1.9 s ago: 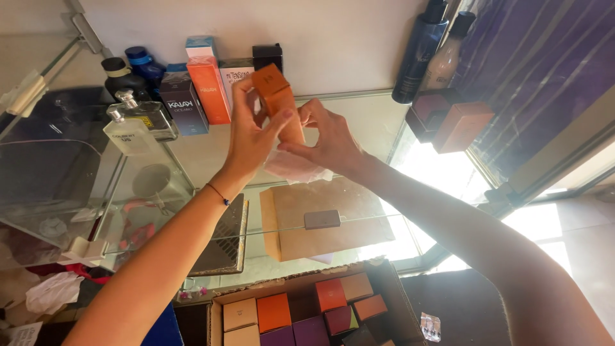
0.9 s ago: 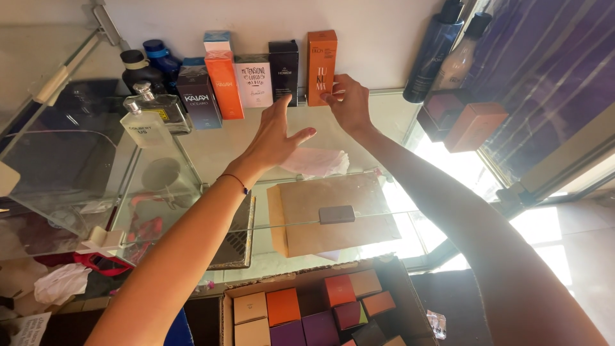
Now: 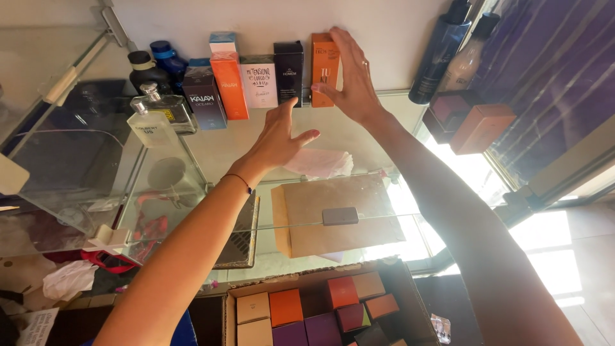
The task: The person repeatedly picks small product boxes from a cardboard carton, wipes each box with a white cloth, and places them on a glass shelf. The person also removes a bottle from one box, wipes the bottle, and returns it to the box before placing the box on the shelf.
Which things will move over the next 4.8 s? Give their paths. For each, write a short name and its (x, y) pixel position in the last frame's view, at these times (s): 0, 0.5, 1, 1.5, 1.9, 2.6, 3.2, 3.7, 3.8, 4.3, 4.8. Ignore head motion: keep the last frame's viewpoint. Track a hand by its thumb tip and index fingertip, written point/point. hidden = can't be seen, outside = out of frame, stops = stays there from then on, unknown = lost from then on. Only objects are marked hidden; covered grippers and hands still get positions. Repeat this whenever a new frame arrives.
pale pink product box: hidden outside outside outside outside (326, 211) (296, 140) (272, 138) stops
left hand: (317, 131)/(294, 99) (315, 124)/(311, 96) (333, 152)/(328, 122) (307, 141)/(294, 119) (305, 141)/(292, 120) (265, 129)/(305, 122) (297, 144)/(301, 105) (307, 144)/(296, 111) (309, 144)/(297, 112) (309, 144)/(296, 111) (305, 140)/(293, 109)
right hand: (309, 84)/(331, 30) (342, 77)/(332, 62) (319, 335)/(304, 317) outside/(261, 333) outside/(256, 327) (361, 155)/(351, 131) (306, 116)/(305, 99) (301, 118)/(298, 105) (303, 118)/(298, 105) (299, 130)/(297, 109) (300, 123)/(295, 106)

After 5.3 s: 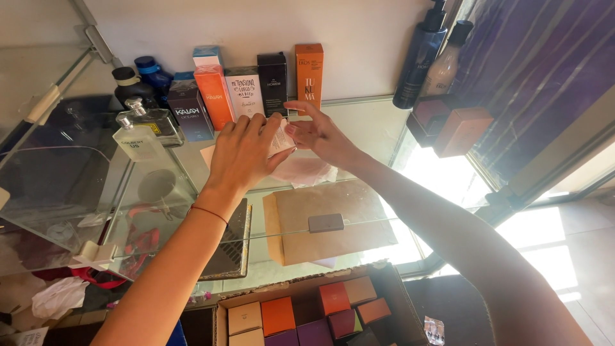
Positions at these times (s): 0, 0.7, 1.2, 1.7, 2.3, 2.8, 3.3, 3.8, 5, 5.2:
pale pink product box: (249, 149) (243, 147) (242, 146) (240, 145) (246, 148) (232, 141) (195, 146) stops
dark purple pump bottle: hidden hidden hidden hidden hidden (300, 107) (301, 125) (287, 131) (259, 118) (259, 118)
small black bottle cap: hidden hidden hidden hidden hidden (326, 90) (320, 101) (307, 104) (307, 131) (307, 131)
white cloth: (306, 171) (306, 171) (306, 171) (306, 171) (306, 171) (306, 171) (306, 171) (306, 171) (306, 171) (281, 169)
left hand: (288, 148)/(276, 118) (281, 144)/(267, 113) (284, 139)/(276, 106) (284, 138)/(275, 114) (292, 152)/(290, 120) (282, 135)/(271, 103) (297, 152)/(282, 107) (287, 147)/(285, 112) (265, 134)/(251, 93) (267, 135)/(251, 92)
right hand: (292, 130)/(285, 106) (303, 118)/(288, 97) (307, 117)/(290, 111) (289, 127)/(281, 125) (284, 142)/(281, 134) (345, 81)/(326, 80) (328, 88)/(319, 88) (302, 106)/(301, 101) (277, 180)/(283, 165) (278, 180)/(271, 166)

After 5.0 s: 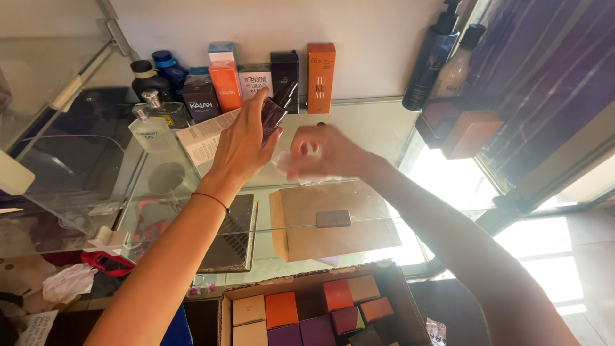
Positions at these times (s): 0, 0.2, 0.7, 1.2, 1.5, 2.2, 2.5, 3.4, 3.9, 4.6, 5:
dark purple pump bottle: (273, 113) (273, 113) (290, 131) (292, 133) (282, 130) (280, 128) (283, 134) (278, 132) (280, 131) (288, 127) (289, 125)
white cloth: (303, 165) (296, 163) (311, 102) (309, 98) (305, 100) (300, 103) (298, 105) (297, 106) (323, 96) (321, 137) (326, 134)
left hand: (278, 130)/(266, 89) (280, 131)/(266, 88) (299, 145)/(292, 109) (297, 140)/(291, 105) (293, 139)/(286, 104) (292, 131)/(290, 106) (283, 127)/(288, 106) (299, 144)/(283, 107) (279, 120)/(296, 119) (292, 133)/(293, 110) (288, 129)/(291, 108)
right hand: (289, 174)/(295, 161) (289, 176)/(283, 161) (312, 109)/(297, 98) (314, 108)/(297, 98) (309, 112)/(290, 105) (309, 118)/(293, 118) (309, 117)/(295, 117) (310, 116)/(295, 120) (327, 97)/(313, 90) (310, 112)/(304, 101) (307, 108)/(309, 102)

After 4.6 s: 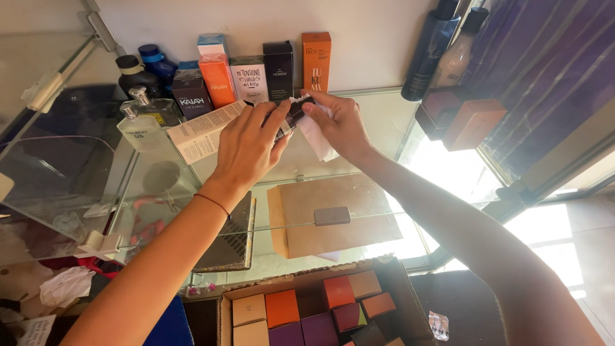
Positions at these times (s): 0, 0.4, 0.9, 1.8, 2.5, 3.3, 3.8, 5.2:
dark purple pump bottle: (283, 122) (283, 120) (275, 113) (279, 117) (269, 113) (274, 130) (292, 131) (283, 110)
small black bottle cap: (316, 124) (316, 124) (316, 124) (303, 94) (286, 87) hidden hidden (294, 76)
white cloth: (316, 133) (321, 129) (337, 121) (320, 120) (310, 128) (291, 115) (303, 101) (312, 78)
left hand: (287, 128)/(287, 105) (283, 124)/(285, 102) (279, 120)/(272, 93) (286, 128)/(277, 102) (283, 121)/(266, 92) (295, 138)/(286, 113) (297, 138)/(300, 111) (280, 104)/(288, 93)
right hand: (305, 106)/(299, 95) (301, 102)/(304, 95) (318, 93)/(336, 115) (307, 95)/(312, 81) (287, 116)/(304, 69) (288, 127)/(283, 102) (306, 93)/(315, 110) (334, 93)/(316, 65)

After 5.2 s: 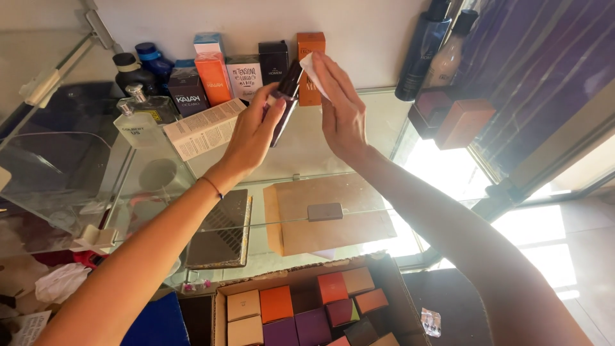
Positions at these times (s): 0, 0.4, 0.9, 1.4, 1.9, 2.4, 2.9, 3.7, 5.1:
dark purple pump bottle: (283, 107) (281, 123) (284, 107) (277, 105) (276, 102) (276, 95) (281, 95) (275, 95) (282, 94)
small black bottle cap: (295, 72) (304, 72) (301, 64) (291, 59) (289, 54) (285, 54) (283, 61) (286, 60) (282, 65)
white cloth: (313, 74) (293, 80) (291, 95) (297, 101) (291, 97) (311, 117) (313, 118) (305, 123) (309, 114)
left hand: (281, 100)/(288, 90) (292, 114)/(300, 104) (277, 83)/(295, 105) (286, 97)/(289, 98) (261, 80)/(291, 97) (258, 81)/(300, 90) (266, 85)/(292, 95) (263, 91)/(274, 95) (273, 85)/(299, 89)
right hand: (334, 90)/(317, 61) (303, 109)/(280, 94) (312, 115)/(285, 102) (315, 109)/(286, 97) (312, 112)/(282, 101) (282, 143)/(257, 142) (283, 137)/(263, 131) (289, 136)/(262, 135) (273, 155)/(255, 148)

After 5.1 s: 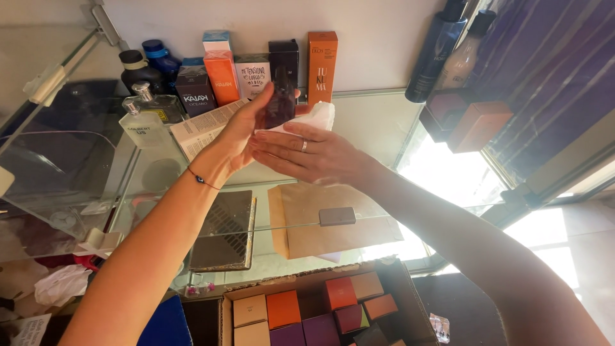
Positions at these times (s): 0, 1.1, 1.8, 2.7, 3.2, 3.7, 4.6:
pale pink product box: (206, 132) (206, 132) (219, 133) (236, 123) (253, 124) (256, 120) (254, 104)
dark purple pump bottle: (282, 98) (288, 120) (319, 86) (311, 93) (299, 107) hidden hidden
small black bottle cap: (283, 69) (310, 105) (348, 83) (346, 86) (316, 103) hidden hidden
white cloth: (309, 120) (306, 160) stops
left hand: (273, 90)/(299, 94) (304, 143)/(274, 69) (261, 138)/(262, 104) (278, 122)/(271, 84) (305, 134)/(298, 92) (301, 126)/(295, 87) (287, 104)/(266, 79)
right hand: (273, 161)/(254, 154) (291, 120)/(307, 81) (330, 88)/(343, 74) (333, 85)/(345, 78) (300, 113)/(315, 95) (298, 119)/(310, 82) (272, 164)/(268, 112)

